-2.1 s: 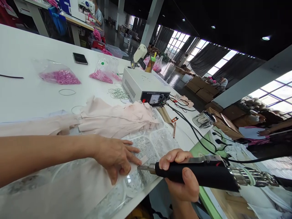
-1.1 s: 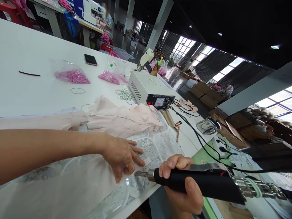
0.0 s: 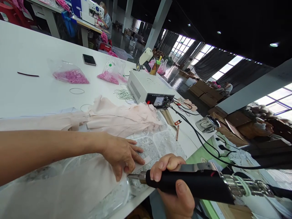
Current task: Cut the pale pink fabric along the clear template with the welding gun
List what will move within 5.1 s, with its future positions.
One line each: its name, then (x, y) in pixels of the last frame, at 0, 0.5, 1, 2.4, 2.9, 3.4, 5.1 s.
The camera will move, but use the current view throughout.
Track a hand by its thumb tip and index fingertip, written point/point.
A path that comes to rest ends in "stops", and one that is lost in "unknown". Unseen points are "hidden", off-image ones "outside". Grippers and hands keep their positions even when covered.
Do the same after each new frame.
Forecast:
black ultrasonic welding gun: (192, 184) (190, 185) (186, 187) (204, 167) (188, 159) (182, 155) (179, 154)
single pale pink fabric piece: (78, 187) (78, 187) (78, 187) hidden hidden (83, 178) hidden
right hand: (182, 182)/(171, 171) (178, 184)/(167, 175) (175, 187)/(163, 173) (198, 165)/(188, 157) (185, 157)/(177, 151) (178, 151)/(171, 147) (174, 153)/(163, 145)

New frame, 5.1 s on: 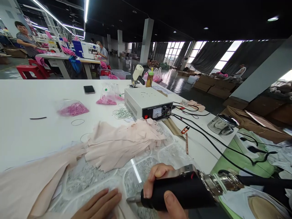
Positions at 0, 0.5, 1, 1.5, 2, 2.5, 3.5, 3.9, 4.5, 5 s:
black ultrasonic welding gun: (178, 190) (173, 181) (160, 180) (161, 177) (159, 176) (160, 176) (162, 177) (161, 176) (159, 177) (162, 174)
right hand: (169, 192)/(159, 178) (161, 182)/(154, 169) (151, 177)/(144, 167) (152, 173)/(146, 164) (150, 173)/(144, 163) (150, 172)/(145, 163) (153, 174)/(146, 165) (151, 173)/(145, 165) (152, 173)/(144, 164) (153, 172)/(147, 162)

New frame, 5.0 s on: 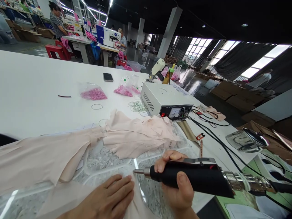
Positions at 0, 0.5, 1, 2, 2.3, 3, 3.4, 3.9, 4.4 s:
right hand: (181, 171)/(173, 159) (184, 172)/(173, 161) (181, 172)/(170, 161) (181, 171)/(172, 162) (183, 171)/(172, 162) (183, 171)/(173, 162) (181, 172)/(170, 162) (178, 172)/(171, 165) (175, 174)/(167, 166)

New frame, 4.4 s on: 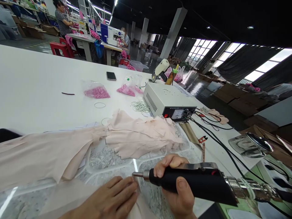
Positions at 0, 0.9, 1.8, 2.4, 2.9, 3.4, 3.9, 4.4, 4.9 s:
black ultrasonic welding gun: (193, 181) (208, 187) (235, 202) (238, 205) (244, 204) (233, 197) (228, 195) (228, 195) (223, 193)
single pale pink fabric piece: (91, 201) (98, 200) (105, 199) (102, 201) (104, 202) (103, 203) (102, 203) (101, 204) (104, 202)
left hand: (131, 206)/(139, 199) (131, 209)/(141, 198) (132, 210)/(145, 194) (133, 217)/(143, 196) outside/(146, 200) unknown
right hand: (181, 177)/(172, 168) (195, 183)/(185, 173) (225, 204)/(209, 189) (230, 207)/(212, 190) (239, 208)/(214, 189) (224, 197)/(210, 183) (217, 194)/(204, 180) (218, 196)/(202, 179) (212, 195)/(200, 179)

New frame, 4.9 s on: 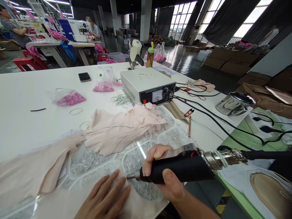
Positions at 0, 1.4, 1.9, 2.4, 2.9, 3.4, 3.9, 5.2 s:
black ultrasonic welding gun: (177, 166) (185, 175) (213, 182) (219, 197) (219, 201) (214, 197) (217, 200) (218, 200)
single pale pink fabric piece: (89, 203) (89, 205) (86, 201) (81, 204) (78, 207) stops
left hand: (124, 213)/(131, 189) outside/(133, 191) (119, 208)/(127, 184) (118, 216)/(127, 194) outside/(127, 195) (120, 214)/(126, 192) (124, 218)/(132, 195) outside/(139, 199)
right hand: (165, 171)/(158, 159) (172, 181)/(164, 171) (204, 185)/(187, 172) (208, 200)/(190, 184) (203, 210)/(189, 190) (210, 207)/(187, 189) (203, 195)/(187, 193) (207, 200)/(188, 198)

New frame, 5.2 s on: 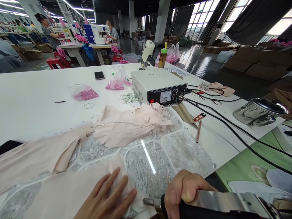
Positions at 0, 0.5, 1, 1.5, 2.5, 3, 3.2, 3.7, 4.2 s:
black ultrasonic welding gun: (218, 209) (191, 190) (185, 182) (181, 174) (179, 175) (193, 188) (190, 187) (192, 187) (203, 199)
left hand: (127, 213)/(137, 194) (124, 206)/(136, 193) (124, 207)/(136, 193) (123, 207)/(136, 195) (124, 210)/(137, 194) outside/(138, 195) (126, 218)/(137, 195) outside/(138, 194) outside/(138, 195)
right hand: (204, 206)/(184, 201) (182, 196)/(167, 175) unknown

